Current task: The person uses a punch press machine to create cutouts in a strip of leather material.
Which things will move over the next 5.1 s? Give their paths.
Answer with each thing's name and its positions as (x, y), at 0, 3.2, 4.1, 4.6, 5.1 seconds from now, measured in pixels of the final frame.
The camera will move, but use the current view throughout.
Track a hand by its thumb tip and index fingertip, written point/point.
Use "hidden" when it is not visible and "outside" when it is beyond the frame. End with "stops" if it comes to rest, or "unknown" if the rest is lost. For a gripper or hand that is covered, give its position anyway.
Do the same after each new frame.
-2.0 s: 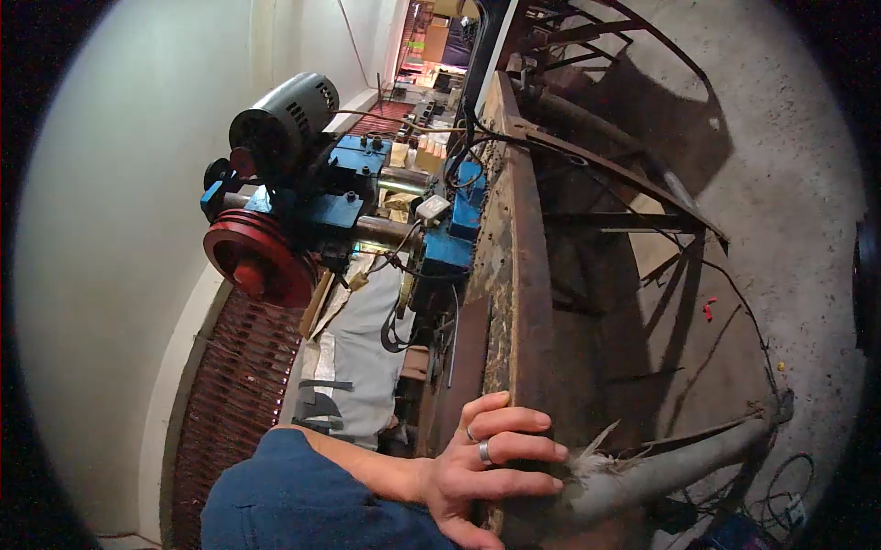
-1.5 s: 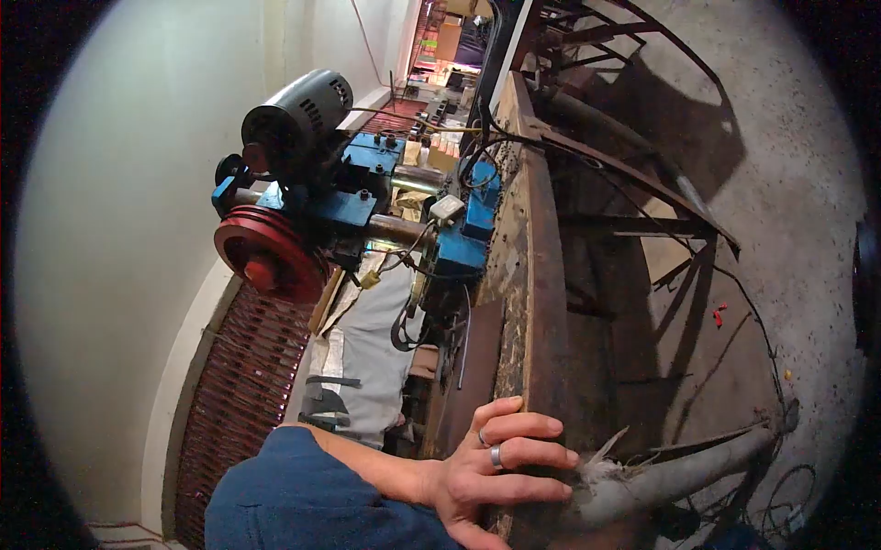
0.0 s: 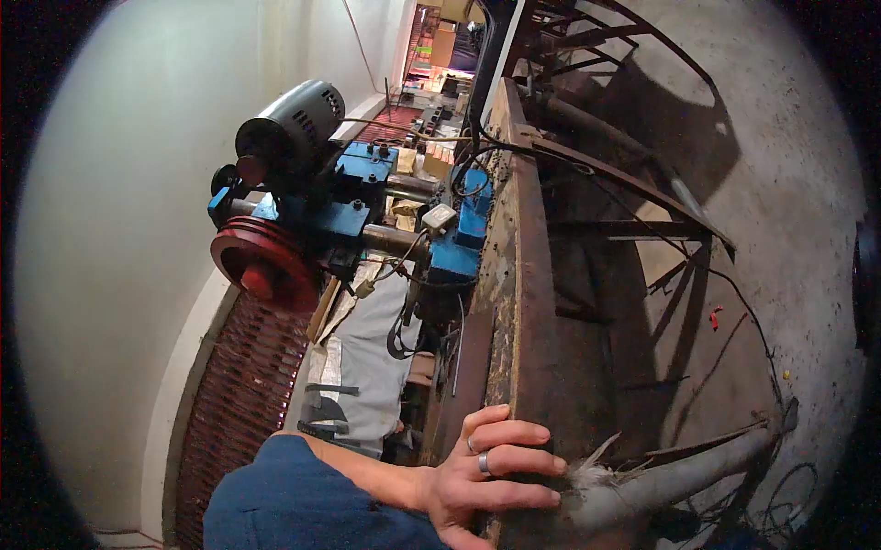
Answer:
left hand: outside/(553, 497) (478, 539)/(549, 474) (436, 541)/(466, 488) (395, 522)/(454, 490) (330, 499)/(336, 505)

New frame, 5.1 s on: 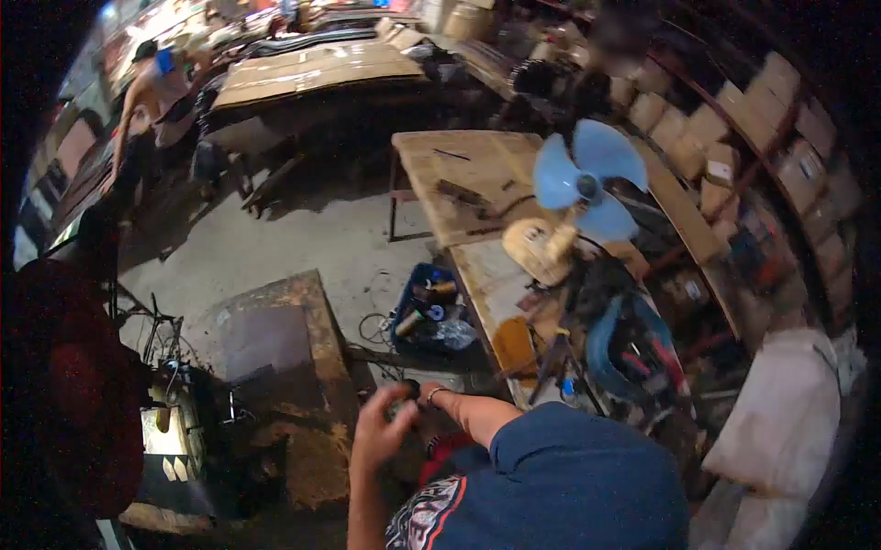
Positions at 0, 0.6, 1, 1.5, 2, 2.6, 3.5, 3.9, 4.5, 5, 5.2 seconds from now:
black leather strip with pentagon cutouts: (172, 487) (172, 487) (172, 487) (172, 487) (172, 487) (153, 463) (150, 444) stops
left hand: (408, 406)/(403, 392) (407, 532)/(394, 519) outside/(370, 542) outside (122, 495)/(115, 485) (125, 444)/(124, 433) (122, 416)/(121, 417) stops
right hand: (419, 400)/(423, 397) (446, 439)/(453, 431) (454, 442)/(458, 438) (362, 508)/(369, 501) (187, 516)/(181, 498) (178, 463)/(189, 457) (173, 470)/(168, 454) stops

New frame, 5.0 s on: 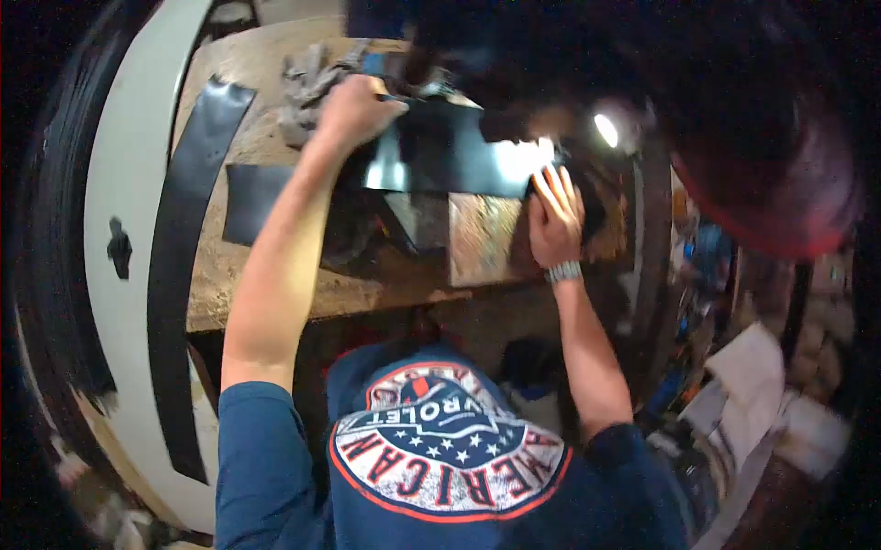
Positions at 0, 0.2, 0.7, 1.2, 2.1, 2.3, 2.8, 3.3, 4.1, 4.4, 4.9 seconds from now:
black leather strip with pentagon cutouts: (443, 154) (442, 157) (460, 154) (457, 157) (463, 163) (454, 155) (432, 246) (417, 263) (413, 289) (395, 315) (370, 307)
small black pentagon leather piece: hidden hidden hidden hidden hidden hidden hidden (478, 135) (466, 235) (414, 238) (103, 260)
left hand: (400, 108)/(382, 103) (402, 107)/(382, 103) (401, 109)/(384, 108) (403, 108)/(382, 106) (407, 106)/(390, 109) (405, 112)/(385, 110) (416, 219)/(391, 199) (419, 252)/(398, 232) (475, 236)/(465, 232) (439, 244)/(430, 247) (101, 251)/(104, 260)
right hand: (537, 198)/(537, 175) (542, 202)/(545, 180) (551, 207)/(557, 186) (560, 204)/(569, 184) (597, 156)/(579, 166) (553, 180)/(555, 169) (542, 240)/(547, 239) (471, 137)/(489, 129) (467, 260)/(472, 235) (458, 333)/(444, 296) (434, 368)/(427, 315)

